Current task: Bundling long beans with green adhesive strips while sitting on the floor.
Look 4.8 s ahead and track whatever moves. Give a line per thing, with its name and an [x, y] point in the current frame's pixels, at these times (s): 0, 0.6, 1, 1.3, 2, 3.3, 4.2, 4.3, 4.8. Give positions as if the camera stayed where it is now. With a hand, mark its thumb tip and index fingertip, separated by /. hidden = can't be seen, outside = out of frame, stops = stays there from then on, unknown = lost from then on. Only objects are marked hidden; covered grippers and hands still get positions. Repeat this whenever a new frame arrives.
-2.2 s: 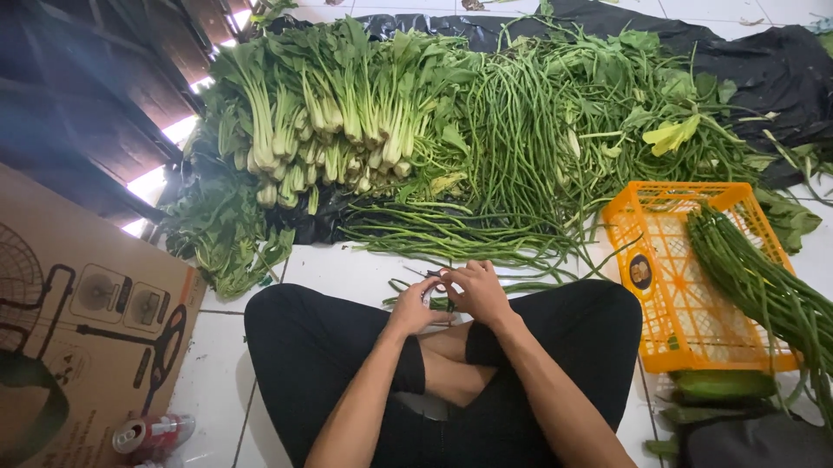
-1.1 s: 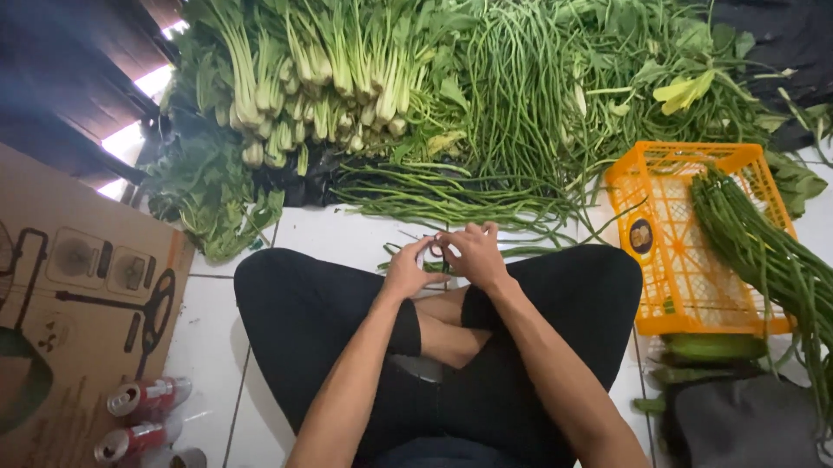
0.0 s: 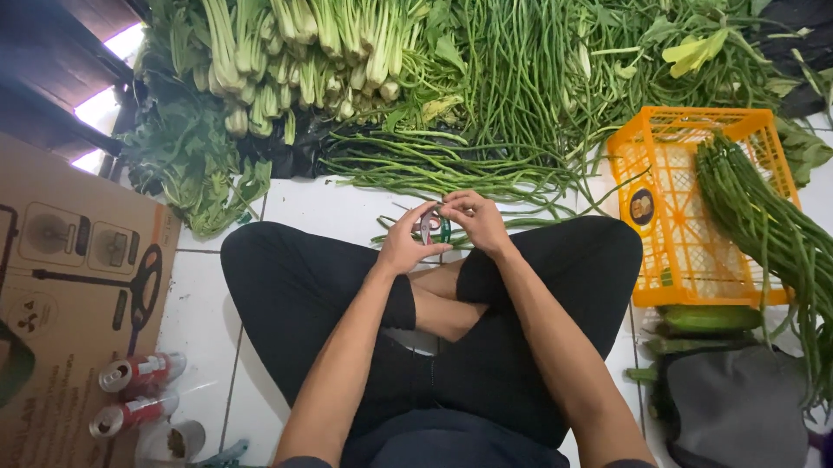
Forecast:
left hand: [450, 248]/[435, 202] [449, 251]/[438, 212] [452, 249]/[438, 206] [451, 250]/[437, 204] [449, 253]/[439, 216] [454, 258]/[441, 208] [452, 252]/[433, 227] [451, 250]/[432, 228] [451, 245]/[429, 234]
right hand: [441, 214]/[443, 207] [441, 211]/[446, 215] [454, 201]/[452, 197] [444, 218]/[443, 209] [445, 216]/[447, 218] [445, 211]/[446, 212] [458, 198]/[461, 201] stops

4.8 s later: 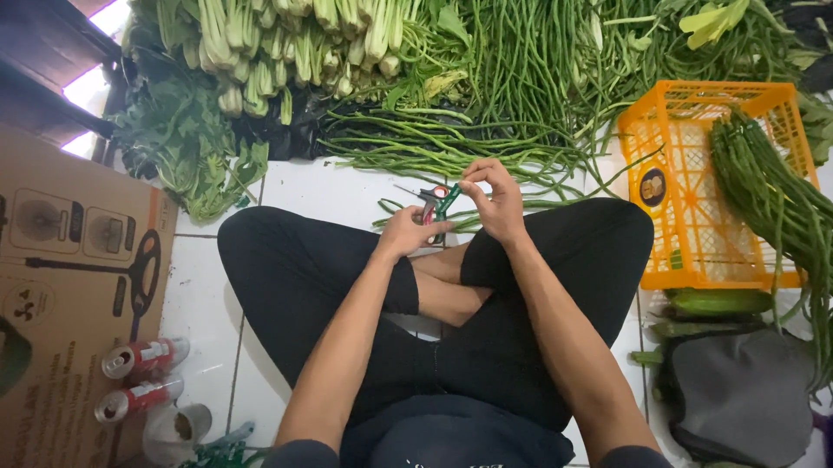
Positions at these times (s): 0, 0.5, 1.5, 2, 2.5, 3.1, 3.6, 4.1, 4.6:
roll of green tape: [435, 217] [439, 224] [444, 242] [445, 240] [432, 230] [412, 225] [413, 225] [420, 230] [422, 233]
red and black scissors: [427, 195] [427, 195] [427, 195] [427, 195] [427, 195] [432, 199] [467, 202] [470, 214] [470, 216]
green adhesive strip: [450, 195] [459, 193] [459, 194] [454, 190] [431, 181] [408, 191] [412, 192] [421, 197] [423, 200]
left hand: [452, 229]/[431, 218] [458, 241]/[441, 202] [461, 255]/[456, 220] [465, 253]/[460, 218] [451, 234]/[441, 198] [432, 230]/[419, 194] [430, 235]/[421, 197] [435, 241]/[432, 204] [439, 244]/[435, 206]
right hand: [458, 183]/[463, 185] [467, 173]/[469, 177] [465, 169]/[468, 173] [456, 163]/[461, 166] [434, 155]/[436, 156] [445, 207]/[440, 192] [478, 221]/[473, 199] [480, 230]/[470, 212] [479, 234]/[470, 215]

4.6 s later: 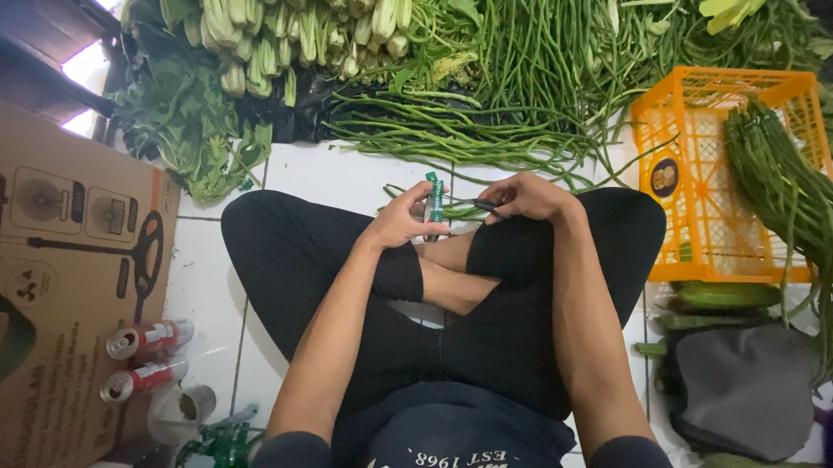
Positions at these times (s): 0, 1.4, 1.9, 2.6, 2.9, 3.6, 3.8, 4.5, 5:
red and black scissors: [483, 204] [481, 207] [479, 208] [478, 208] [477, 208] [480, 200] [480, 192] [441, 188] [441, 188]
left hand: [450, 231]/[447, 192] [448, 237]/[441, 197] [451, 238]/[441, 195] [454, 238]/[450, 198] [453, 240]/[451, 199] [448, 238]/[444, 182] [447, 240]/[441, 182] [452, 246]/[441, 192] [455, 252]/[447, 198]
right hand: [491, 223]/[482, 202] [489, 224]/[481, 205] [491, 222]/[480, 205] [489, 222]/[480, 207] [488, 222]/[480, 208] [492, 214]/[485, 199] [487, 205]/[492, 192] [452, 177]/[449, 168] [444, 186]/[443, 160]

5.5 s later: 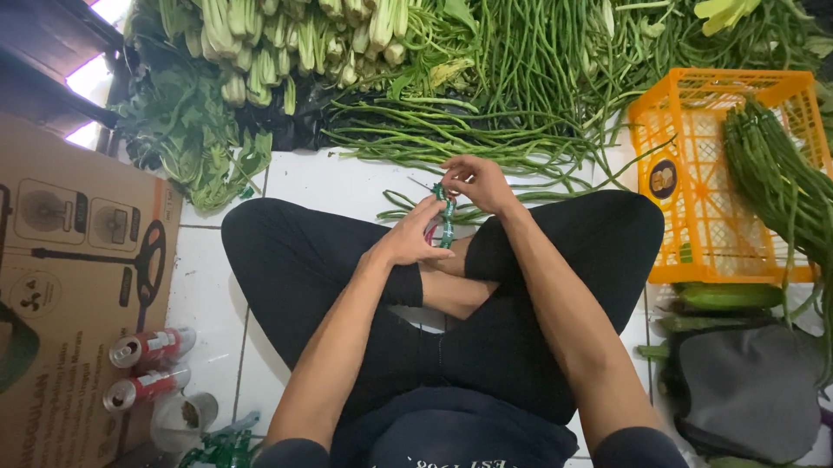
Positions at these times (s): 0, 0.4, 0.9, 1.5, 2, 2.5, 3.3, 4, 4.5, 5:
roll of green tape: [440, 233] [426, 230] [382, 214] [339, 198] stops
green adhesive strip: [445, 196] [465, 175] [490, 137] [486, 140] hidden hidden hidden [380, 118] [378, 126] hidden
small bunch of long beans: [474, 214] [474, 214] [474, 214] [480, 213] [506, 199] [500, 193] [435, 213] [415, 220] [409, 218] [456, 200]
left hand: [455, 256]/[446, 202] [442, 252]/[440, 208] [365, 221]/[370, 178] [399, 221]/[408, 205] [421, 207]/[434, 192] [438, 202]/[404, 140] [413, 171]/[415, 203] [434, 185]/[430, 212] [437, 186]/[434, 211] [414, 172]/[425, 204]
right hand: [445, 189]/[442, 169] [479, 161]/[480, 150] [508, 142]/[512, 134] [485, 158]/[494, 142] [427, 225]/[436, 194] [438, 201]/[446, 195] [431, 190]/[442, 154] [394, 177]/[400, 173] [388, 169]/[395, 165] [407, 230]/[419, 191]

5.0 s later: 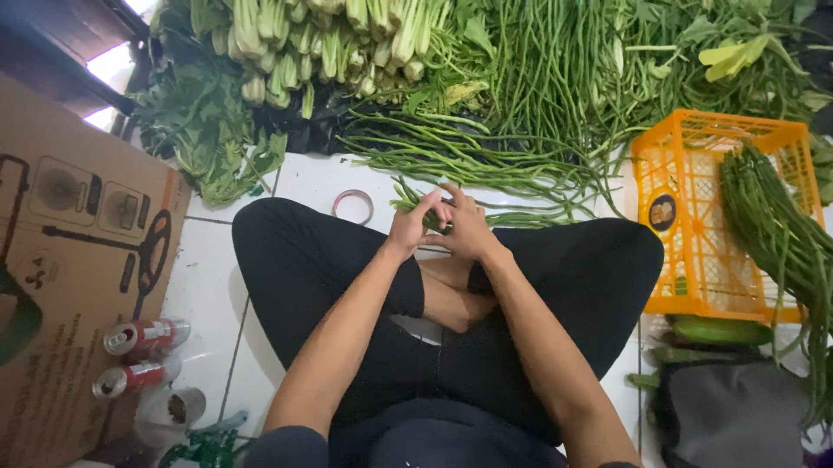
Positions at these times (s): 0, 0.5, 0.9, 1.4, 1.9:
left hand: [433, 189]/[441, 221] [434, 187]/[449, 193] [412, 180]/[433, 181] [421, 186]/[441, 199] [421, 185]/[448, 187]
right hand: [419, 244]/[433, 208] [438, 234]/[445, 222] [438, 234]/[438, 222] [432, 240]/[436, 222] [428, 241]/[431, 218]

